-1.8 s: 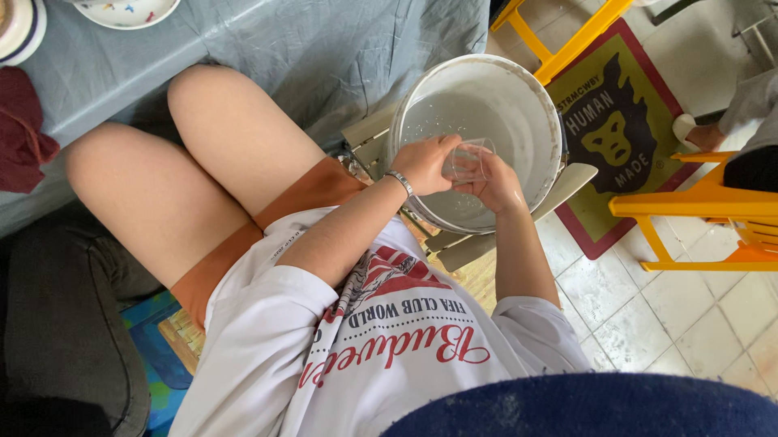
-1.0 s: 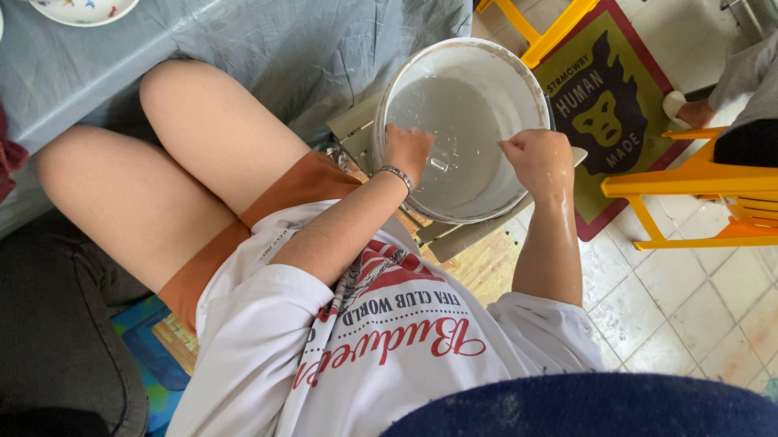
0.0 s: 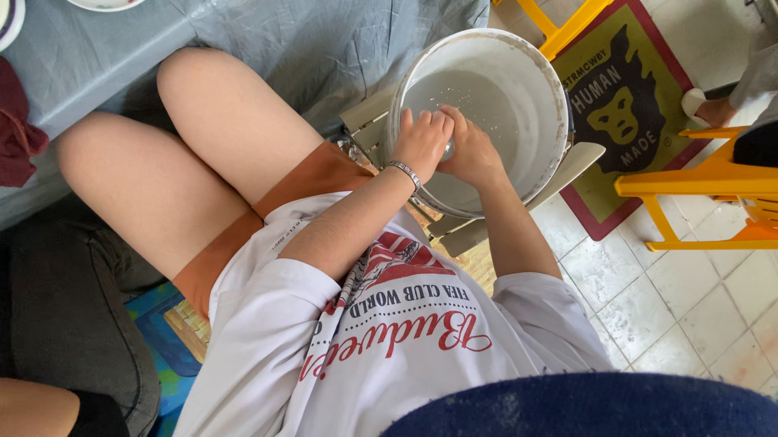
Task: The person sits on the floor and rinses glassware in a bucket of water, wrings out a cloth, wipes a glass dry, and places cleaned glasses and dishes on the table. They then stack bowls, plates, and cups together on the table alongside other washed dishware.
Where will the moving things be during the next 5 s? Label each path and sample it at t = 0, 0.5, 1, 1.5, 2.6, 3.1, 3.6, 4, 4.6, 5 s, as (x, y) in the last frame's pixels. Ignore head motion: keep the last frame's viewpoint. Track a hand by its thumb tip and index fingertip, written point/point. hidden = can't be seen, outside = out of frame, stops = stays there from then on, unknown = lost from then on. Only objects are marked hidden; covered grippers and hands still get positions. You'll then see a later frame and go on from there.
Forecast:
small clear glass tumbler: (444, 147) (553, 101) (502, 100) (496, 106) (472, 88) (467, 85) (470, 91) (474, 91) (472, 91) (492, 90)
maroon cloth: (17, 131) (17, 131) (17, 131) (17, 131) (69, 89) (167, 109) (247, 97) (110, 225) (234, 159) (284, 168)
left hand: (437, 141)/(446, 122) (425, 138)/(422, 129) (431, 136)/(428, 137) (441, 151)/(440, 134) outside/(28, 113) (153, 97)/(151, 130) (258, 158)/(247, 93) (173, 279)/(130, 202) (243, 39)/(272, 63) (321, 148)/(316, 73)
right hand: (432, 168)/(446, 107) (529, 105)/(554, 80) (501, 86)/(510, 84) (508, 87)/(491, 98) (482, 76)/(465, 84) (468, 85)/(465, 73) (468, 95)/(468, 79) (472, 92)/(474, 77) (473, 94)/(469, 79) (495, 90)/(490, 77)

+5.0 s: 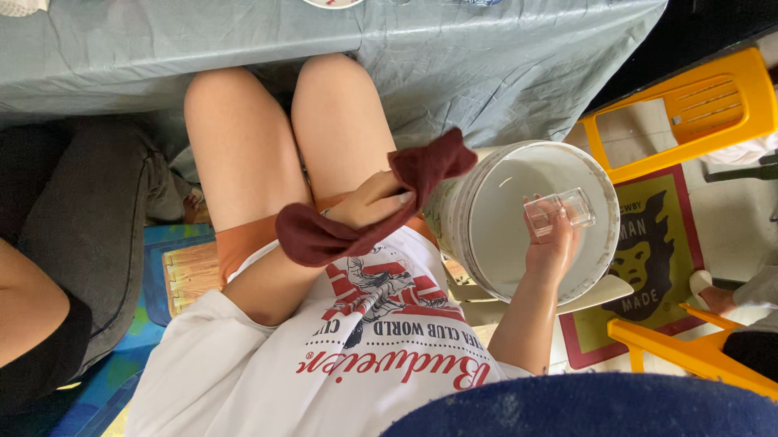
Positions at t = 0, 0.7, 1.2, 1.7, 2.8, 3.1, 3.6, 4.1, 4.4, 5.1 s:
small clear glass tumbler: (559, 212) (559, 218) (579, 223) (443, 180) (494, 194) (452, 198) (454, 193) (455, 188) (456, 185) (445, 205)
maroon cloth: (383, 206) (411, 162) (422, 166) (396, 208) (452, 191) (443, 202) (452, 203) (450, 215) (441, 176) (416, 185)
left hand: (427, 208)/(451, 149) (433, 217)/(437, 176) (486, 169)/(486, 124) (436, 188)/(448, 160) (482, 228)/(488, 158) (451, 191)/(446, 129) (461, 243)/(460, 190) (470, 251)/(487, 226) (466, 212)/(460, 162) (421, 213)/(421, 162)
right hand: (563, 215)/(561, 200) (563, 220)/(560, 205) (568, 239)/(591, 188) (411, 211)/(464, 141) (493, 210)/(480, 161) (471, 198)/(462, 163) (484, 176)/(455, 170) (474, 173)/(451, 161) (488, 181)/(464, 160) (464, 235)/(455, 166)

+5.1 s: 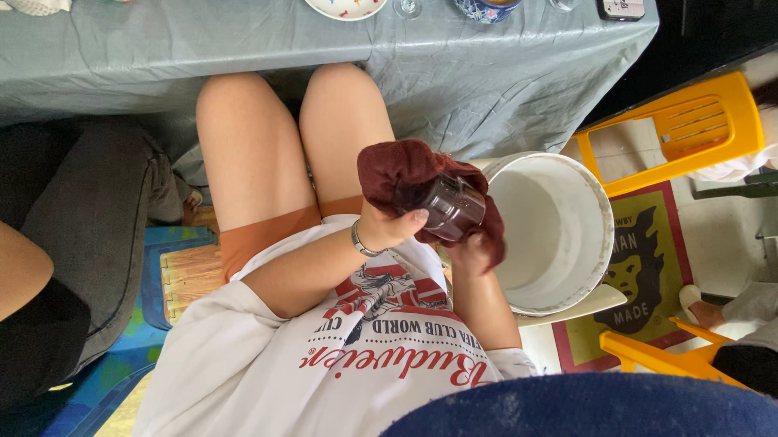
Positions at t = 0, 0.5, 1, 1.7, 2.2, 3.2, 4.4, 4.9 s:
small clear glass tumbler: (447, 208) (444, 218) (441, 225) (410, 212) (453, 187) (346, 141) (289, 32) (283, 21)
maroon cloth: (419, 188) (414, 188) (440, 201) (412, 197) (448, 208) (388, 126) outside outside
left hand: (424, 214)/(425, 166) (425, 223)/(434, 177) (428, 225)/(443, 173) (378, 159)/(400, 159) (442, 222)/(451, 193) (364, 170)/(361, 109) (308, 58)/outside (305, 52)/outside
right hand: (464, 237)/(456, 172) (426, 248)/(442, 180) (416, 264)/(428, 200) (390, 263)/(400, 204) (478, 185)/(459, 174) (366, 111)/(367, 94) outside outside

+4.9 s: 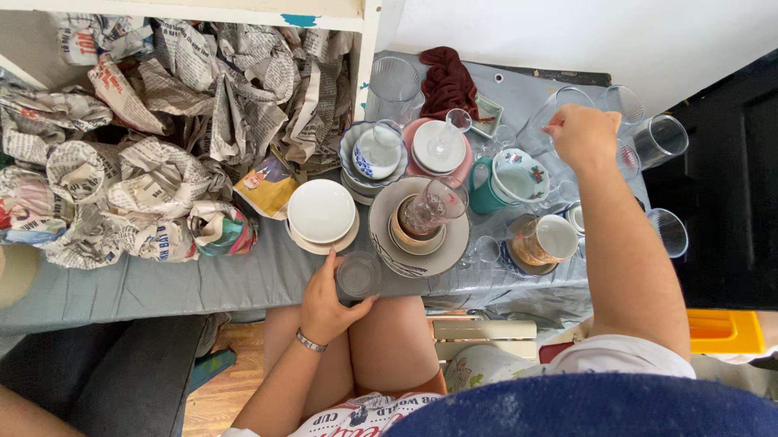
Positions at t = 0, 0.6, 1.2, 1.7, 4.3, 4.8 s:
tall smooth clear glass: (547, 124) (547, 124) (547, 124) (625, 87) hidden hidden
right hand: (546, 130)/(555, 132) (583, 131)/(597, 120) (544, 127)/(558, 125) (686, 120)/(693, 127) (553, 316)/(547, 314) (544, 320)/(542, 312)

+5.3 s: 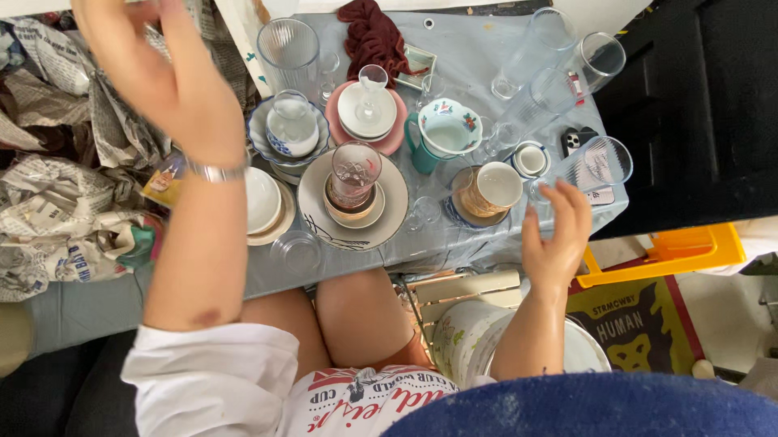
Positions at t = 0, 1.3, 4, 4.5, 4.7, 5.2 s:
tall ribbed clear glass: (586, 170) (580, 247) hidden hidden hidden hidden
tall ribbed clear glass: (539, 107) (539, 107) (539, 107) (541, 99) (556, 98) (538, 196)
left hand: (177, 15)/(153, 4) (436, 335)/(441, 269) unknown
right hand: (531, 211)/(544, 190) (556, 271)/(597, 228) (528, 109)/(547, 102) (544, 107)/(560, 111) (568, 109)/(582, 113) (605, 242)/(619, 217)

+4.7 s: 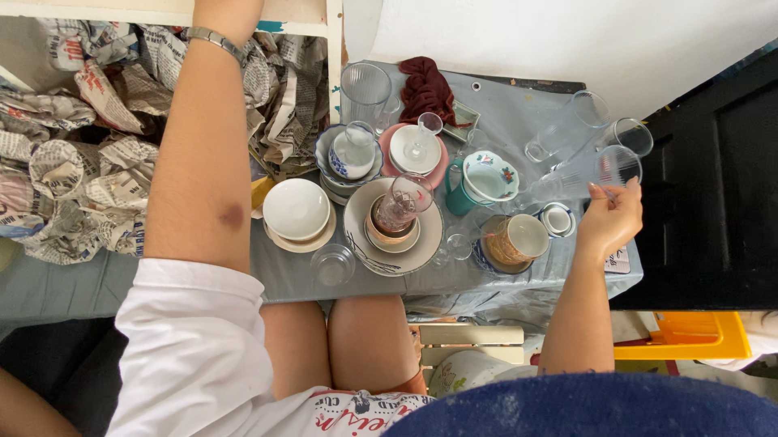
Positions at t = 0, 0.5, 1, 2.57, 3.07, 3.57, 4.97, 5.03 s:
tall ribbed clear glass: (587, 177) (582, 259) (493, 322) hidden hidden hidden hidden hidden
right hand: (593, 187)/(606, 193) (631, 315)/(644, 294) (570, 361)/(603, 331) (526, 329)/(522, 308) (556, 341)/(555, 319) (571, 266)/(576, 246) (569, 148)/(573, 129) (561, 150)/(574, 123)

